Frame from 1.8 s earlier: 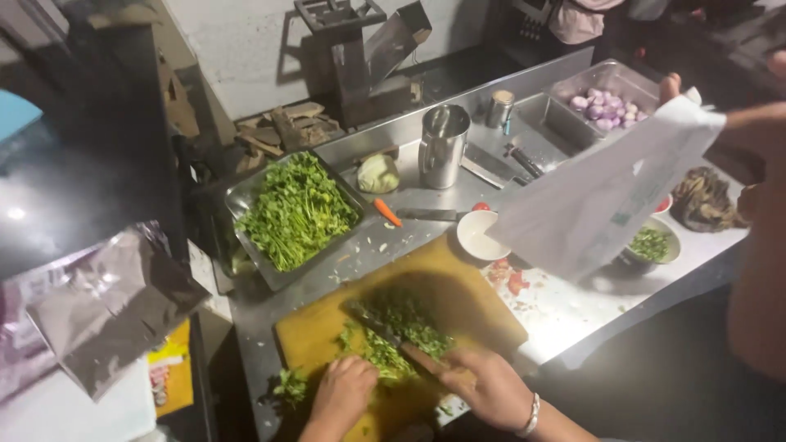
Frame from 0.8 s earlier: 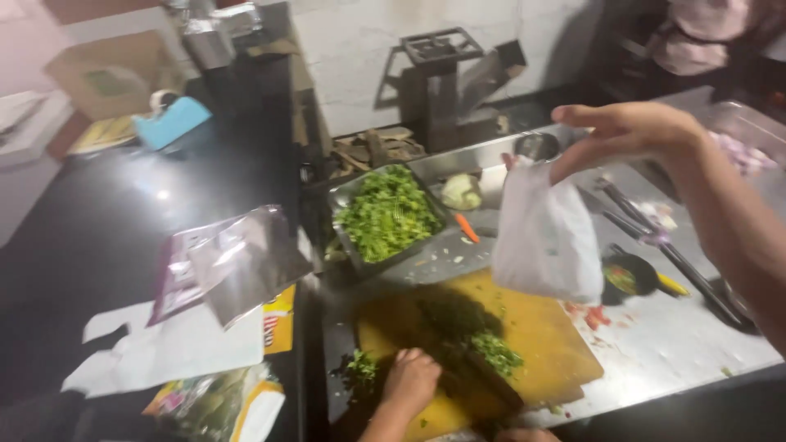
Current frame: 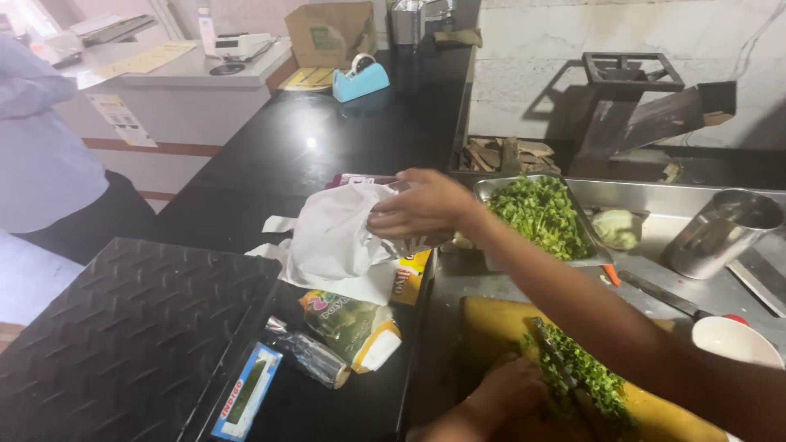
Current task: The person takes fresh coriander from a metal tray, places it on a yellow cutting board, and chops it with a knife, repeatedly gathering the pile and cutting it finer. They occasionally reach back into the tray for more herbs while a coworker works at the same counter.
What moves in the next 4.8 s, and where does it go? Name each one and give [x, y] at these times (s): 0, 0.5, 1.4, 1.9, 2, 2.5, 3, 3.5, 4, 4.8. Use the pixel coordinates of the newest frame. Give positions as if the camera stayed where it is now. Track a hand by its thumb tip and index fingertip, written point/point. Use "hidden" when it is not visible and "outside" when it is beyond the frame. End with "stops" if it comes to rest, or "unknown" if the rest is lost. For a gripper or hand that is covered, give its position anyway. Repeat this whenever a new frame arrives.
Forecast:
wooden-handled kitchen knife: [569, 381] [569, 381] [558, 383] [573, 397] [567, 398] [577, 432] outside outside outside outside
bunch of coriander, partly chopped: [575, 372] [553, 354] [578, 381] [573, 380] stops
left hand: [534, 394]/[530, 398] [546, 395]/[539, 395] [533, 403]/[538, 405] [533, 398]/[539, 399] [534, 397]/[539, 399] [534, 399]/[537, 401] [532, 399]/[537, 400] [525, 399]/[533, 401] [523, 399]/[528, 391] [534, 412]/[542, 414]
right hand: [409, 165]/[369, 200] outside/[570, 414] [591, 430]/[572, 425] outside/[598, 440] outside outside outside outside outside outside

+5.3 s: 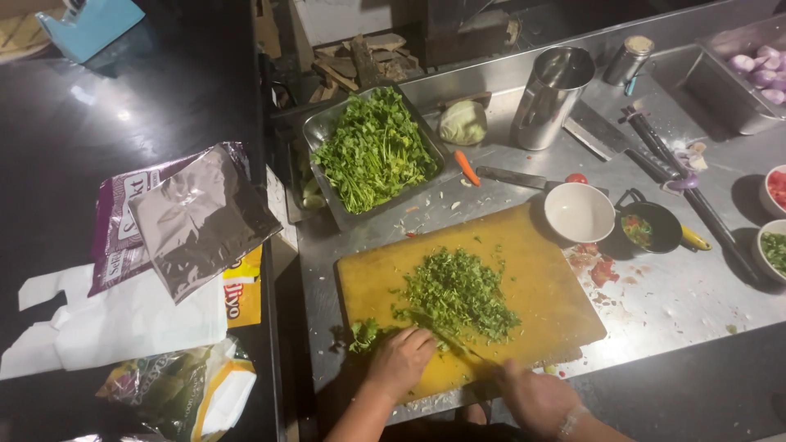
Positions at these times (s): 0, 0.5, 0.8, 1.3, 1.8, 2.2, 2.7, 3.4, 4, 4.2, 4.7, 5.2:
wooden-handled kitchen knife: [474, 354] [482, 370] [490, 347] [462, 350] [445, 347] [447, 350] [483, 320] [480, 341] [471, 357] [482, 348] [508, 328] [512, 335]
left hand: [427, 348]/[433, 343] [414, 333]/[419, 333] [417, 332]/[422, 330] [425, 348]/[431, 338] [419, 351]/[427, 344] [420, 348]/[427, 346] [419, 347]/[422, 339] [430, 335]/[439, 329] [429, 333]/[437, 334] [430, 335]/[439, 332] [453, 327]/[466, 328] [454, 321]/[458, 330]
right hand: [504, 387]/[513, 382] [523, 409]/[536, 403] [520, 380]/[534, 377] [489, 378]/[504, 375] [478, 380]/[488, 371] [481, 380]/[491, 373] [511, 347]/[526, 345] [506, 375]/[518, 373] [503, 390]/[511, 385] [508, 383]/[522, 381] [527, 364]/[543, 368] [527, 371]/[536, 368]

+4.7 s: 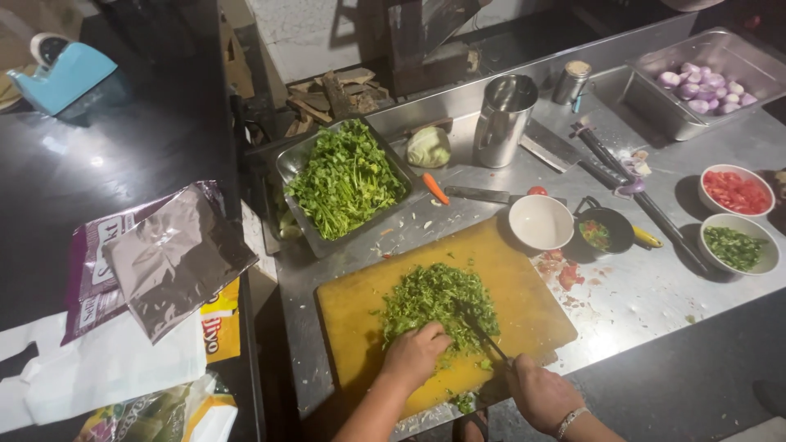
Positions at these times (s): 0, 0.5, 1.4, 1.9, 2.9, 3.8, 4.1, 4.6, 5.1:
wooden-handled kitchen knife: [489, 340] [492, 347] [468, 363] [454, 356] [462, 373] [479, 343] [473, 350] [458, 350] [441, 364]
left hand: [435, 344]/[448, 343] [436, 338]/[440, 346] [427, 350]/[433, 344] [427, 345]/[431, 346] [422, 354]/[427, 352] [429, 371]/[425, 354] [421, 344]/[424, 341] [415, 351]/[413, 344] [410, 350]/[413, 348]
right hand: [509, 374]/[525, 377] [509, 381]/[518, 378] [498, 384]/[504, 378] [488, 391]/[496, 389] [485, 404]/[496, 400] [508, 373]/[523, 373] [497, 381]/[513, 379] [482, 383]/[496, 380] [478, 399]/[487, 390]

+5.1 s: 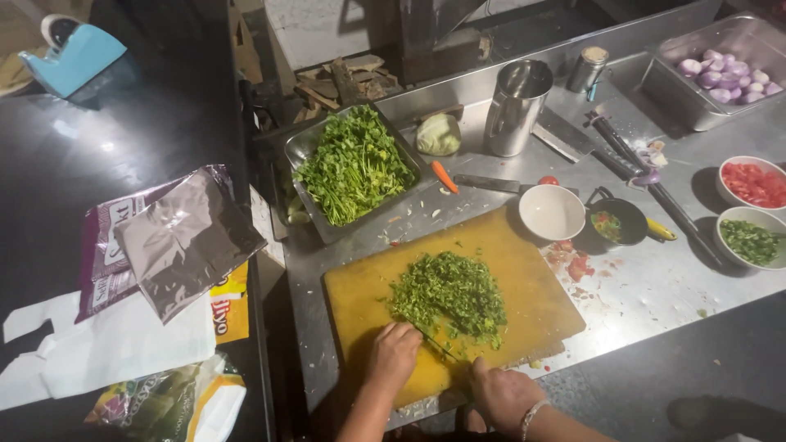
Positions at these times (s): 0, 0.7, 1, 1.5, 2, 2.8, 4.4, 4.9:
wooden-handled kitchen knife: [446, 352] [441, 359] [441, 360] [443, 371] [447, 352] [445, 360] stops
bunch of coriander, partly chopped: [447, 301] [446, 301] [447, 300] [445, 300] [441, 296] [447, 303] [442, 299] [424, 283]
left hand: [415, 338]/[418, 337] [409, 345]/[412, 342] [407, 354]/[413, 346] [399, 347]/[402, 345] [400, 355]/[399, 340] [403, 358]/[405, 345] [395, 354]/[398, 352] [406, 336]/[406, 343]
right hand: [483, 387]/[492, 379] [474, 395]/[485, 386] [472, 395]/[484, 388] [473, 408]/[486, 398] [470, 384]/[483, 378] [466, 391]/[479, 386] [466, 401]/[477, 396] unknown

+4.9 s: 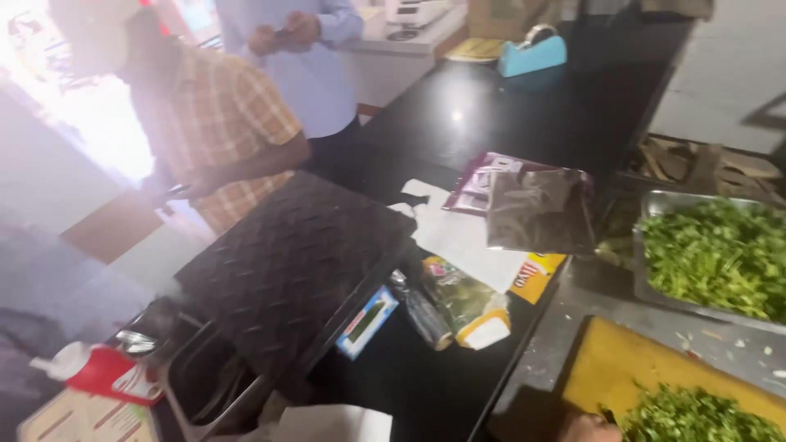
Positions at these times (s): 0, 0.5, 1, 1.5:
bunch of coriander, partly chopped: [688, 420] outside outside outside
left hand: [617, 440]/outside outside outside/[610, 439] outside/[699, 428]

